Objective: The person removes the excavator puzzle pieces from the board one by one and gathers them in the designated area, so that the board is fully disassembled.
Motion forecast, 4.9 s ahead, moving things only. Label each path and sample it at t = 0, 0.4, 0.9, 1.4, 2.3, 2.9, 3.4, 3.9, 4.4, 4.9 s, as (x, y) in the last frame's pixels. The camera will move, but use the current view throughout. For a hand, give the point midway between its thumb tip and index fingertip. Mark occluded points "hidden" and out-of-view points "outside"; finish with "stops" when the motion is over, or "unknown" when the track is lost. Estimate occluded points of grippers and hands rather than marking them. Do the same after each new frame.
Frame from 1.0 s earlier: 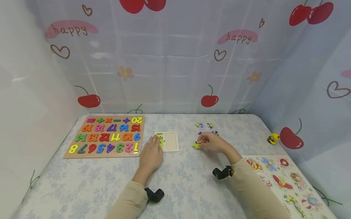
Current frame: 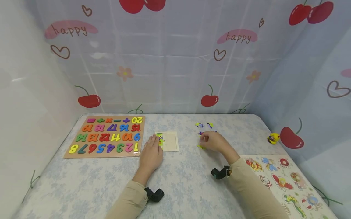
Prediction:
green jigsaw corner piece with dark label: (159, 135) (159, 135) (159, 135) (159, 135) (159, 135) (159, 135) (160, 134) (165, 130) (187, 123) (189, 124)
right hand: (201, 143) (183, 139) (167, 138) (162, 138) (163, 138) (164, 136) (162, 134) (167, 130) (188, 123) (192, 123)

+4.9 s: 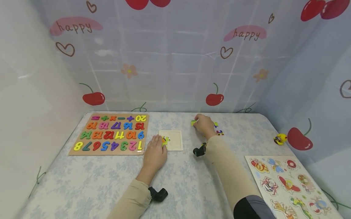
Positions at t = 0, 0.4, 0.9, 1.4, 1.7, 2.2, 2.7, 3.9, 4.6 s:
green and orange jigsaw piece: (166, 140) (166, 140) (166, 140) (164, 140) (164, 140) (164, 139) (167, 134) (194, 134) (195, 135)
right hand: (196, 122) (195, 122) (177, 128) (167, 137) (167, 139) (168, 138) (170, 134) (197, 134) (195, 132)

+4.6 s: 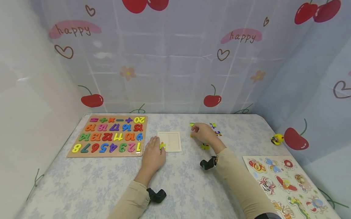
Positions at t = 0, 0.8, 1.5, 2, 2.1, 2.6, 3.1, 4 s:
green and blue jigsaw corner piece: (162, 145) (162, 145) (162, 146) (162, 146) (163, 144) (167, 143) (169, 140) (192, 145)
right hand: (193, 133) (171, 140) (165, 146) (166, 146) (166, 145) (170, 144) (170, 141) (193, 145)

